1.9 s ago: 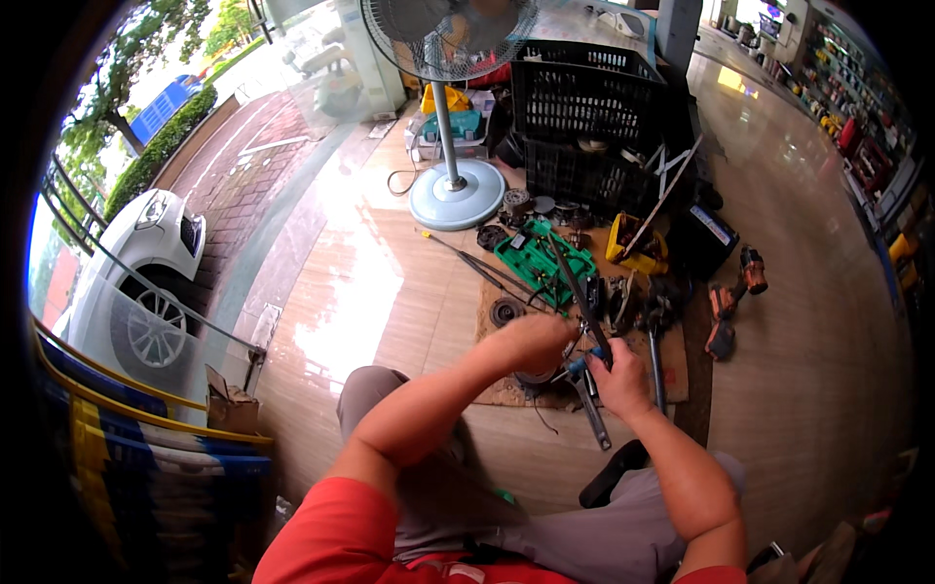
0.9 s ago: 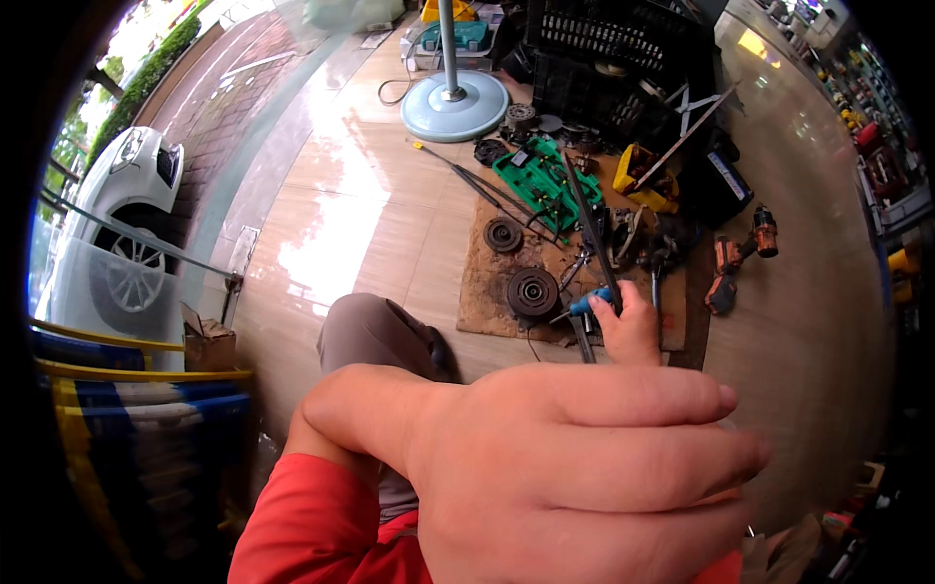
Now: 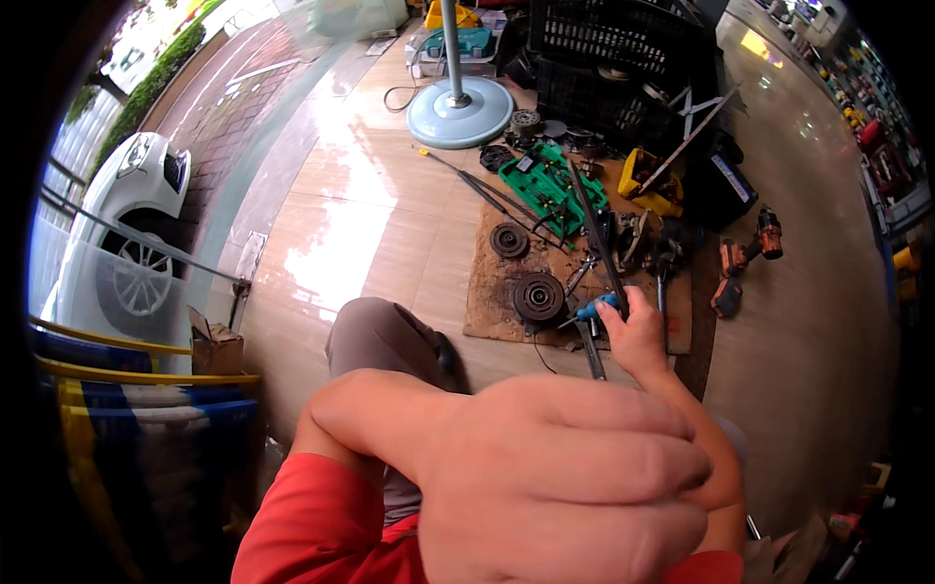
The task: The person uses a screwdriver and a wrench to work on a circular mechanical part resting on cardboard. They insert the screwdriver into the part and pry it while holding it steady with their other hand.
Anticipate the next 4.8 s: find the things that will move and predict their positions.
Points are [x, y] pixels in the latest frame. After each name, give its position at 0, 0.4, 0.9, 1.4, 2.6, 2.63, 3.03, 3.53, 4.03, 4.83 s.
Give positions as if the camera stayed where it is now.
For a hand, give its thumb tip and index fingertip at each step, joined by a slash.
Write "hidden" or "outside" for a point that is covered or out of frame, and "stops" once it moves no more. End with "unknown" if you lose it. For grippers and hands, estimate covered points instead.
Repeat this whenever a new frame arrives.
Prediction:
left hand: [669, 553]/[665, 539] outside/[613, 564] [605, 583]/[602, 566] [618, 575]/[632, 533] outside/[646, 571] outside/[651, 577] outside/[628, 573] outside/[565, 557] outside/[640, 568] outside/[607, 575]

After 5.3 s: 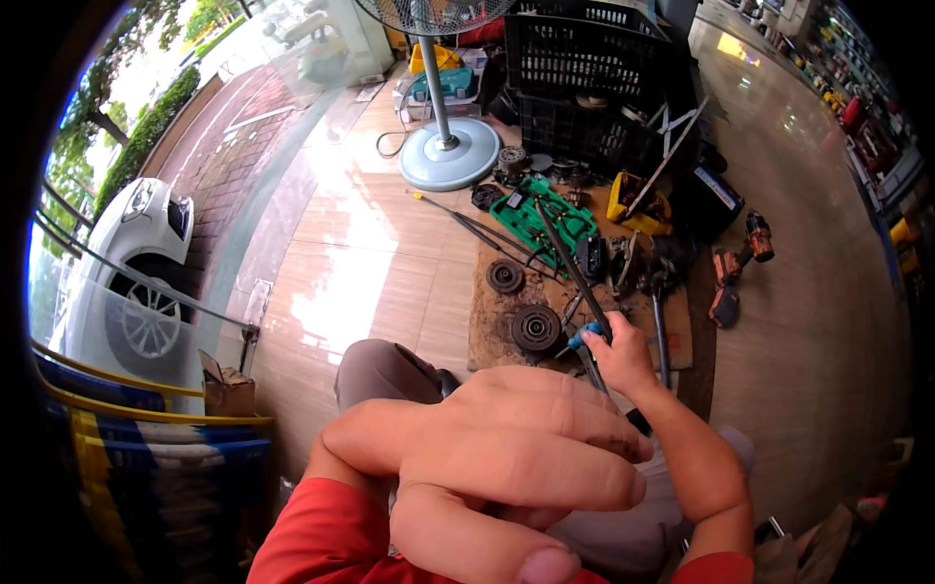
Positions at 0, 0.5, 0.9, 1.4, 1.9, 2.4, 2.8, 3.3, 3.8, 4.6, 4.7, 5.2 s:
long dark metal file: [574, 270] [576, 271] [579, 271] [571, 263] [562, 258] [552, 262] [578, 249] [564, 269] [567, 272] [554, 275] [549, 275] [545, 307]
blue-handled screwdriver: [579, 339] [580, 339] [580, 334] [580, 327] [575, 315] [570, 318] [510, 283] [513, 294] stops
left hand: [559, 559]/[572, 555] [614, 534]/[652, 555] [642, 417]/[686, 386] [543, 354]/[549, 320] [574, 341]/[573, 315] [571, 332]/[572, 311] [524, 296]/[523, 277] [521, 306]/[519, 286] [524, 309]/[523, 291] stops
right hand: [588, 334]/[599, 329] [586, 335]/[599, 331] [589, 334]/[604, 328] [580, 324]/[596, 322] [571, 318]/[588, 316] [567, 319]/[580, 310] [588, 303]/[599, 300] [582, 318]/[595, 315] [585, 319]/[598, 322] [580, 323]/[593, 324] [578, 326]/[591, 327] [573, 341]/[588, 344]

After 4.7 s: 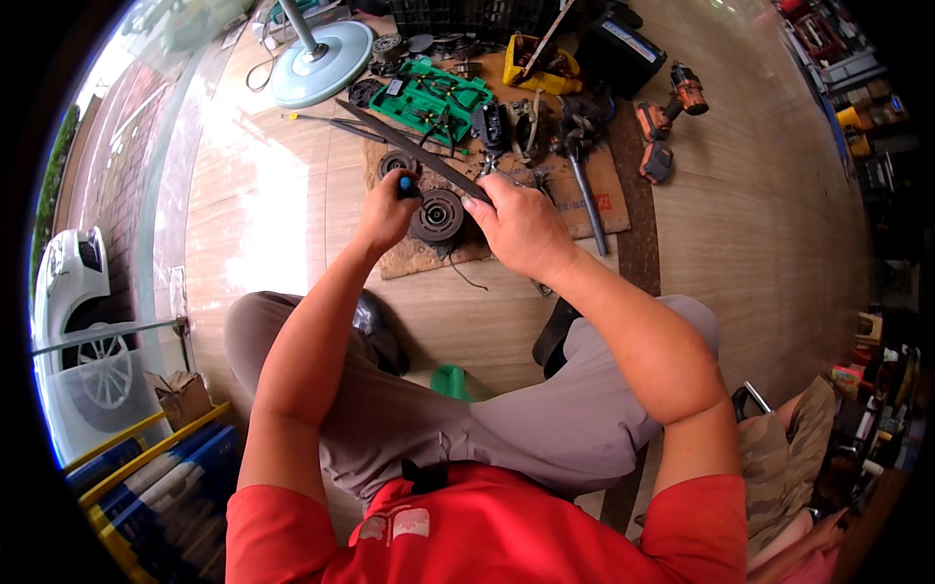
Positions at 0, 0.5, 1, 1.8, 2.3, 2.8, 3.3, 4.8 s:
long dark metal file: [419, 153] [428, 191] [417, 184] [418, 171] [420, 173] [428, 188] [416, 168] [437, 182]
blue-handled screwdriver: [405, 188] [399, 188] [402, 186] [404, 183] [406, 181] [402, 187] [412, 183] [424, 184]
right hand: [468, 204]/[487, 202] [469, 224]/[490, 223] [468, 226]/[487, 226] [477, 215]/[496, 217] [470, 218]/[490, 218] [471, 220]/[492, 221] [476, 213]/[496, 217] [479, 215]/[494, 216]

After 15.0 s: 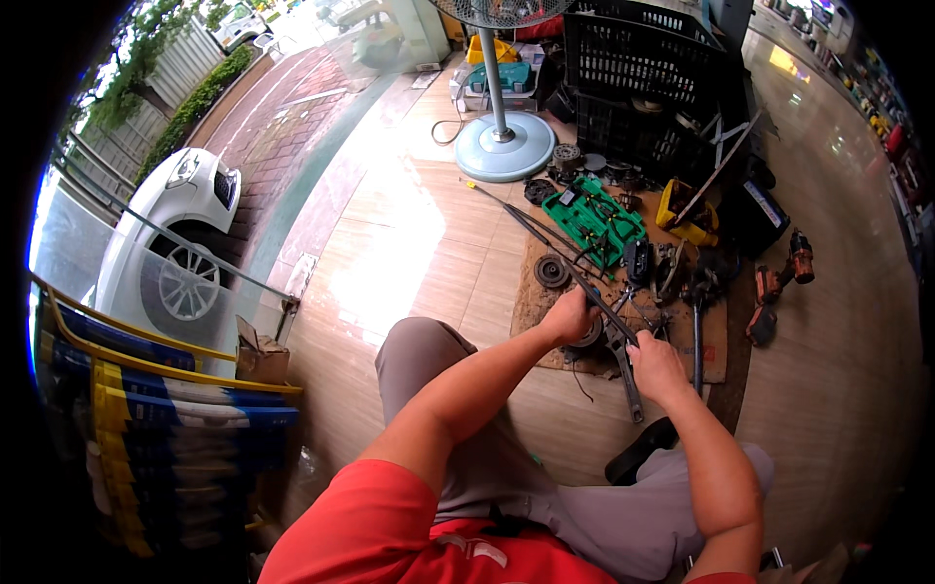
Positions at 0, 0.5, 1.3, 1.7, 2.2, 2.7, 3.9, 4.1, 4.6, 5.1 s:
long dark metal file: [603, 305] [606, 298] [611, 308] [614, 290] [606, 293] [599, 290] [592, 301] [596, 311] [593, 296] [592, 308]
left hand: [598, 310]/[590, 293] [601, 309]/[592, 291] [598, 309]/[589, 288] [594, 303]/[584, 287] [596, 311]/[589, 295] [594, 309]/[586, 297] [575, 320]/[582, 307] stops

